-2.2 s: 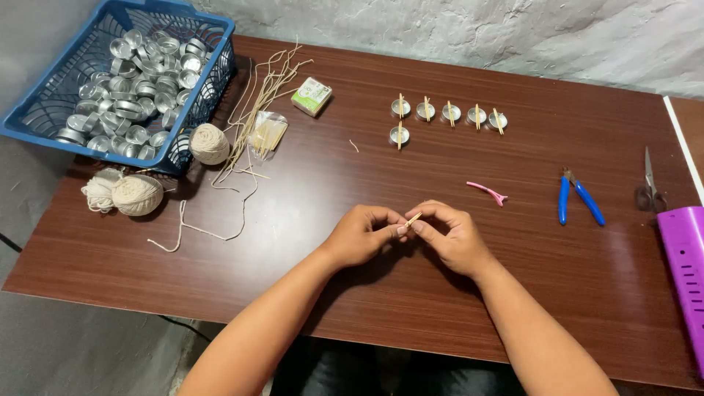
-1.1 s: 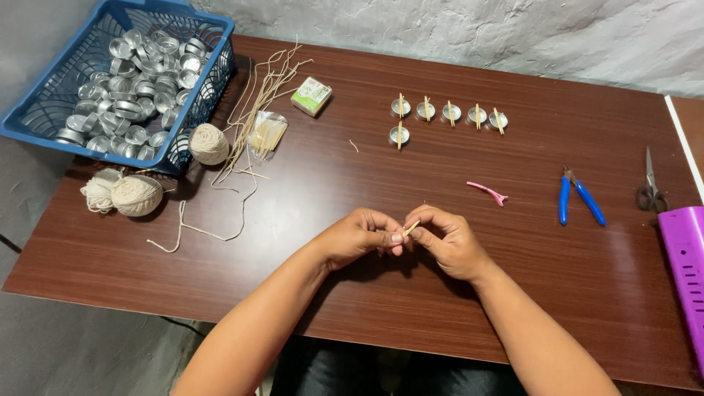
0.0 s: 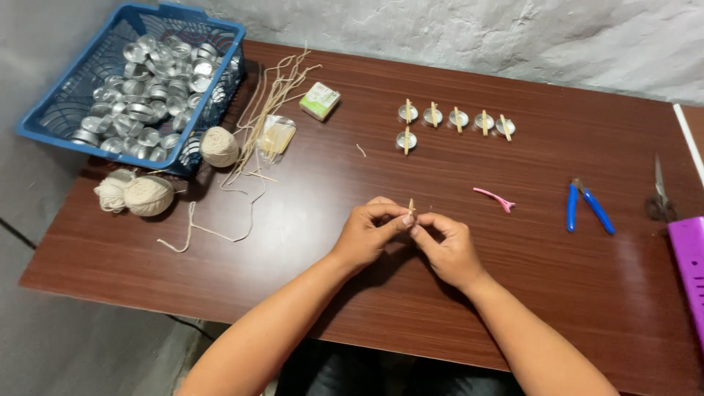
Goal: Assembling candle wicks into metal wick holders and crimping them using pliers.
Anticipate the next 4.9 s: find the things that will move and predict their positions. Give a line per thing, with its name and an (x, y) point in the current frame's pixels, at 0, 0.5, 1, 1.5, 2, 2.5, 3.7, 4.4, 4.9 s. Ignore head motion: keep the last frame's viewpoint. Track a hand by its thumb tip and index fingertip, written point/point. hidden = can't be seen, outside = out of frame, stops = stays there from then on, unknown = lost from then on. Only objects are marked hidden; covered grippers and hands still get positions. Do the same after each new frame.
toothpick pair with wick: (411, 211) (415, 208) (417, 212) (416, 212) (410, 215) (408, 219) (393, 233) (378, 232) (378, 235)
metal tealight cup: hidden hidden hidden hidden (35, 44) (65, 68) (376, 231) stops
left hand: (413, 220)/(413, 211) (394, 221)/(394, 216) (97, 121)/(103, 122) (104, 123)/(98, 112) (21, 53)/(43, 46) (49, 65)/(62, 67) (377, 249)/(376, 202) (371, 248)/(371, 203) (369, 247)/(370, 207)
right hand: (408, 226)/(406, 224) (411, 225)/(406, 231) (414, 230)/(410, 231) (413, 230)/(409, 230) (406, 232)/(404, 235) (405, 235)/(402, 239) (398, 251)/(400, 262) (385, 250)/(388, 270) (384, 259)/(396, 270)

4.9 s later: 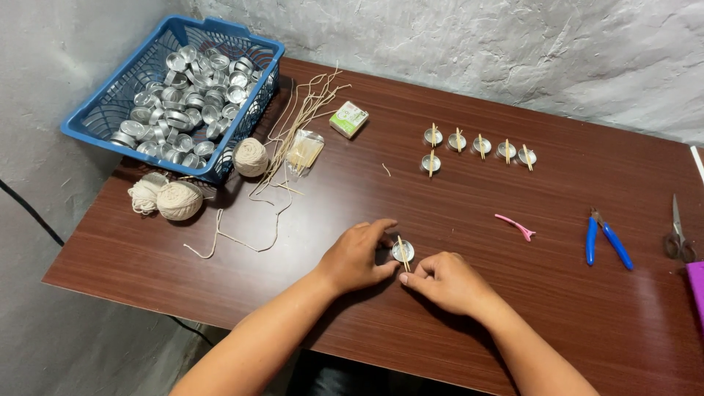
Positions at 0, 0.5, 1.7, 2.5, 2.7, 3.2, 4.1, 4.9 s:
toothpick pair with wick: (404, 253) (402, 253) (457, 168) stops
metal tealight cup: (403, 251) (402, 252) (457, 168) stops
left hand: (392, 265)/(396, 225) (378, 256)/(384, 238) (377, 257)/(385, 237) (386, 255)/(386, 245) (388, 252)/(387, 244) (380, 241)/(380, 228) (285, 197)/(290, 189) (287, 189)/(294, 180)
right hand: (407, 278)/(418, 289) (395, 265)/(412, 239) (447, 176)/(465, 172) (456, 242)/(455, 236) (454, 241)/(458, 237) (466, 243)/(459, 236) (463, 245)/(460, 236) (461, 248)/(458, 235)

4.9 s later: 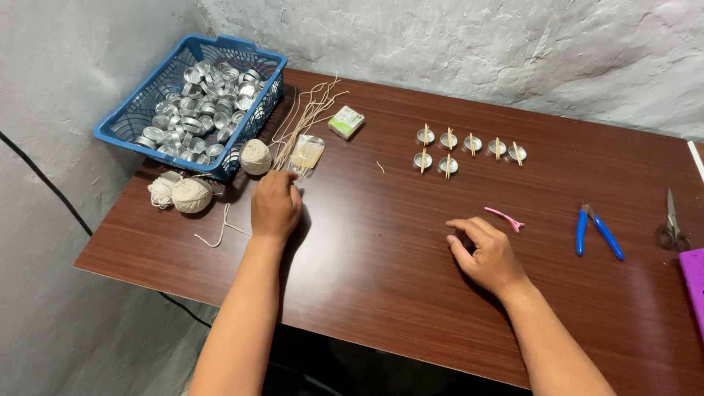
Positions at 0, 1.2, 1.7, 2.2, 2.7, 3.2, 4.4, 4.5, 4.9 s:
clear bag of toothpicks: (307, 153) (306, 152) (306, 150) (310, 152) (304, 152) (303, 152) (321, 165) stops
pair of wooden toothpicks: hidden hidden hidden hidden hidden hidden (338, 198) (340, 197) (369, 209)
left hand: (288, 185)/(294, 177) (299, 181)/(299, 176) (300, 176)/(304, 169) (303, 176)/(301, 169) (298, 176)/(305, 170) (301, 176)/(296, 174) (327, 203)/(326, 200) (329, 203)/(327, 200) (355, 212)/(356, 209)

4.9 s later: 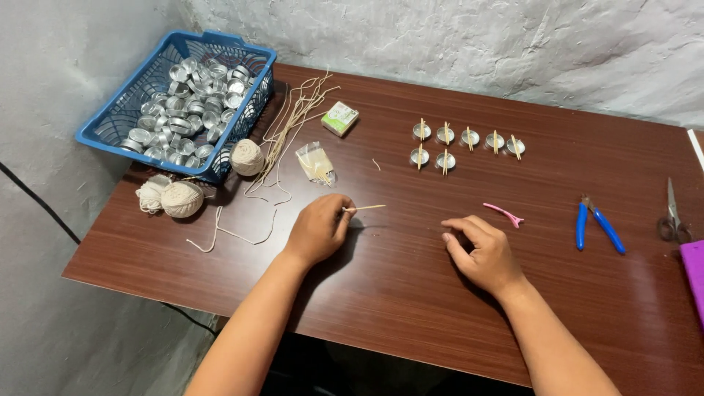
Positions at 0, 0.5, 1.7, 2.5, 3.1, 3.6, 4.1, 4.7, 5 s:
pair of wooden toothpicks: (365, 208) (399, 252) (384, 205) (349, 188) (366, 197) (409, 237) (415, 241) stops
short piece of wick: (376, 164) (376, 164) (376, 164) (376, 164) (379, 173) (413, 236) stops
left hand: (351, 211)/(351, 209) (390, 249)/(389, 246) (381, 208)/(387, 207) (351, 195)/(347, 185) (366, 204)/(366, 195) (408, 244)/(402, 238) (407, 247)/(404, 241) (410, 249)/(411, 240) (408, 246)/(411, 241)
right hand: (445, 235)/(441, 224) (409, 254)/(407, 249) (461, 217)/(461, 210) (381, 184)/(383, 180) (384, 179)/(388, 176) (422, 232)/(418, 221) (412, 242)/(410, 228) stops

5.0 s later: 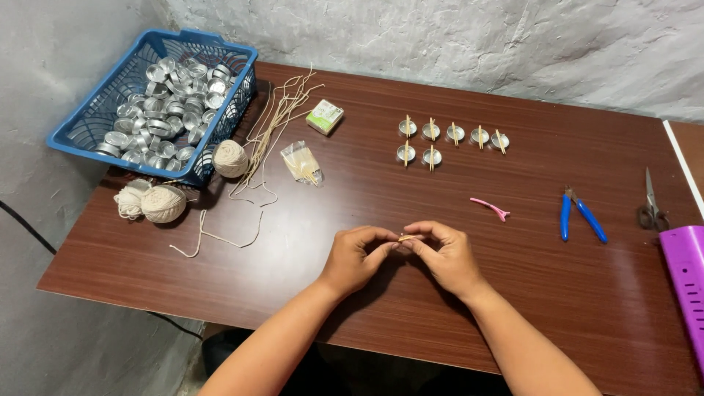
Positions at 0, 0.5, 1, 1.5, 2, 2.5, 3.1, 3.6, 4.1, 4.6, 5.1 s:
short piece of wick: (401, 236) (399, 241) (400, 239) (399, 245) (401, 252) (400, 247) stops
left hand: (397, 244)/(399, 238) (395, 246)/(399, 236) (393, 245)/(397, 236) (396, 251)/(395, 242) (399, 260)/(399, 253) (403, 254)/(404, 245) (398, 247)/(403, 242) stops
right hand: (401, 244)/(401, 228) (402, 244)/(399, 231) (398, 244)/(397, 229) (401, 244)/(398, 238) (400, 252)/(400, 249) (402, 243)/(401, 243) (399, 243)/(396, 237) (403, 241)/(398, 240) (401, 242)/(398, 242) (404, 239)/(402, 232) (408, 234)/(405, 235)

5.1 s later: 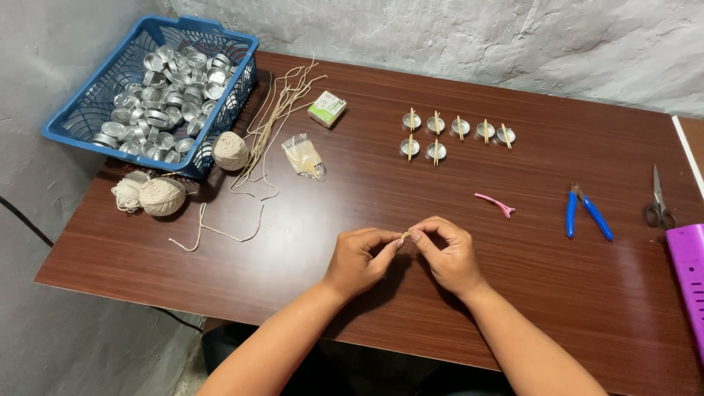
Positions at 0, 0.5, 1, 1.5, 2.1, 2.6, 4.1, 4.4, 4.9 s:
left hand: (401, 242)/(406, 238) (401, 241)/(405, 238) (402, 253)/(405, 255) (402, 249)/(406, 251) (399, 249)/(402, 247) (400, 246)/(405, 247) (392, 235)/(396, 238) stops
right hand: (412, 230)/(409, 231) (409, 234)/(405, 227) (406, 248)/(401, 244) (406, 241)/(405, 242) (406, 237)/(403, 239) (407, 239)/(403, 234) (441, 229)/(445, 225) (447, 252)/(445, 250) (433, 358)/(439, 339)

